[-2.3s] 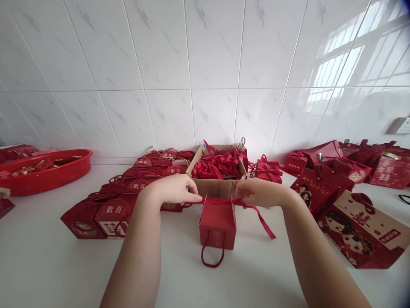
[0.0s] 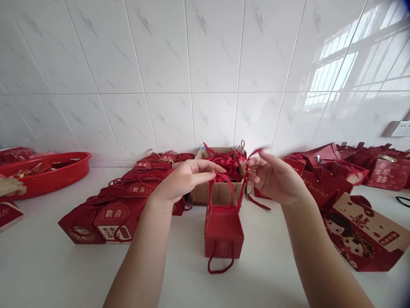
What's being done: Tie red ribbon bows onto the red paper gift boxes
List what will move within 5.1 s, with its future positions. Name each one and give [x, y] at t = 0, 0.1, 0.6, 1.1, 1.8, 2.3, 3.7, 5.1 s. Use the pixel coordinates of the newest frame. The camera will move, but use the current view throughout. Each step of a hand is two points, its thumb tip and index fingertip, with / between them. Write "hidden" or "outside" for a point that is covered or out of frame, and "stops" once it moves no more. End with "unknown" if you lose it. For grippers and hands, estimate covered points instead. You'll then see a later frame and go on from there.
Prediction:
red satin ribbon: [225, 204] [225, 204] [221, 195] [221, 170] [235, 166] [226, 196] [230, 206] [235, 171]
left hand: [218, 173]/[224, 173] [217, 175]/[222, 168] [213, 175]/[215, 166] [222, 154]/[227, 162] [229, 178]/[227, 172] [212, 152]/[214, 166] [214, 154]/[213, 152] [238, 168]/[227, 152]
right hand: [259, 150]/[252, 163] [263, 146]/[249, 162] [245, 162]/[239, 160] [228, 176]/[227, 170] [235, 166]/[231, 168] [243, 167]/[241, 161] [263, 154]/[265, 144] [240, 171]/[233, 169]

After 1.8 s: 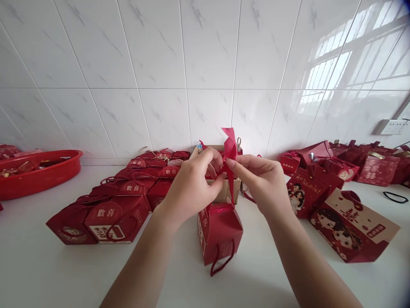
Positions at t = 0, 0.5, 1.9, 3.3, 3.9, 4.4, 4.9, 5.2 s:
red satin ribbon: [229, 163] [220, 193] [224, 203] [229, 167] [230, 166] [217, 182] [221, 175] [218, 177]
left hand: [223, 174]/[221, 169] [206, 148]/[208, 163] [207, 150]/[207, 148] [232, 164]/[221, 148] [231, 168]/[227, 169] [218, 168]/[215, 187] [217, 176]/[207, 188] [198, 183]/[195, 184]
right hand: [228, 163]/[225, 165] [237, 163]/[235, 158] [257, 150]/[259, 140] [234, 167]/[227, 166] [232, 163]/[225, 166] [239, 178]/[224, 184] [232, 175]/[222, 174] [245, 177]/[243, 187]

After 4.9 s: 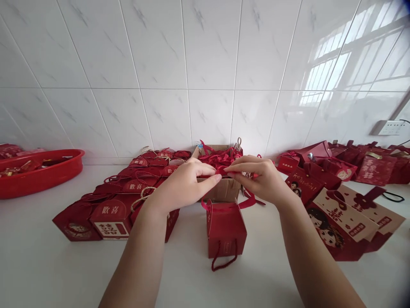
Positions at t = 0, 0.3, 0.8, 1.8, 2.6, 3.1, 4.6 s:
small red paper gift box with cord handles: [226, 229] [226, 229] [229, 243] [225, 239] [226, 237] [222, 231] [233, 234]
red satin ribbon: [223, 174] [220, 176] [227, 213] [223, 216] [225, 215] [221, 216] [234, 217]
left hand: [220, 175]/[210, 186] [201, 182]/[198, 183] [157, 225]/[141, 241] [211, 220]/[198, 230] [214, 213]/[203, 214] [217, 217]/[211, 210] [215, 211]/[213, 216]
right hand: [234, 174]/[224, 173] [246, 176]/[244, 186] [284, 224]/[286, 232] [241, 214]/[255, 221] [240, 206]/[245, 221] [231, 210]/[239, 220] [250, 215]/[258, 226]

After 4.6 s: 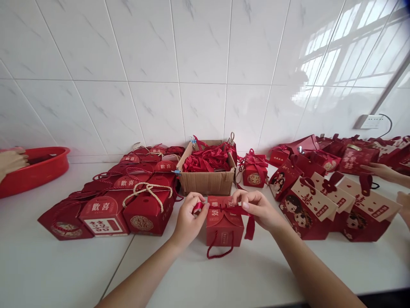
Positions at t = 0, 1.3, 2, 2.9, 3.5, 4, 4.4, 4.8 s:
small red paper gift box with cord handles: [224, 223] [229, 223] [227, 229] [225, 233] [224, 233] [221, 234] [221, 232] [220, 231]
red satin ribbon: [225, 208] [226, 201] [224, 196] [223, 200] [220, 208] [217, 205] [219, 205] [223, 210]
left hand: [208, 203]/[205, 208] [212, 204]/[200, 207] [234, 178]/[231, 180] [222, 208]/[220, 202] [219, 208]/[220, 208] [216, 203]/[213, 196] [222, 217]/[219, 213] [217, 215]/[219, 213]
right hand: [240, 204]/[248, 215] [230, 200]/[230, 202] [221, 209]/[221, 214] [224, 204]/[230, 202] [221, 214]/[217, 211] [221, 209]/[224, 223] [222, 208]/[223, 221] [226, 204]/[222, 208]

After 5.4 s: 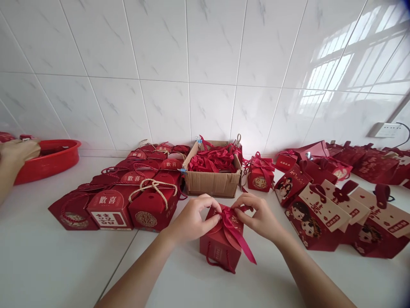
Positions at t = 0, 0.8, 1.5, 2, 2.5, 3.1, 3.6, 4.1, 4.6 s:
red satin ribbon: [227, 217] [230, 222] [225, 225] [226, 220] [226, 222] [224, 230] stops
left hand: [217, 217]/[221, 216] [221, 219]/[223, 219] [216, 219]/[218, 220] [218, 222]/[221, 222] [222, 212]/[225, 223] [219, 237]/[217, 226] [223, 226]/[216, 225] [225, 235]/[217, 232] [223, 223]/[215, 227]
right hand: [238, 211]/[232, 213] [243, 218]/[245, 222] [239, 219]/[224, 228] [235, 222]/[227, 216] [237, 219]/[228, 218] [237, 221]/[225, 235] stops

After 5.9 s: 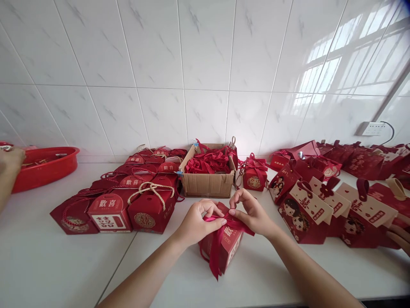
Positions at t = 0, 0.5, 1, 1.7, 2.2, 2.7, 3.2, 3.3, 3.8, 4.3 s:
red satin ribbon: [226, 221] [227, 218] [227, 220] [227, 221] [227, 220] [225, 219] [227, 221] [227, 222] [219, 221] [216, 222]
left hand: [225, 220]/[204, 219] [225, 213]/[205, 218] [225, 220]/[208, 221] [226, 219]/[220, 215] [229, 219]/[215, 219] [226, 213]/[209, 217] [229, 219]/[221, 226] [229, 220]/[220, 225] [216, 199]/[223, 202] [213, 201]/[216, 207]
right hand: [230, 209]/[236, 204] [232, 209]/[238, 201] [233, 206]/[240, 200] [231, 205]/[241, 216] [233, 202]/[242, 210] [234, 202]/[243, 209] [236, 202]/[243, 210] [236, 203]/[244, 210] [224, 217]/[222, 219] [221, 222]/[222, 226]

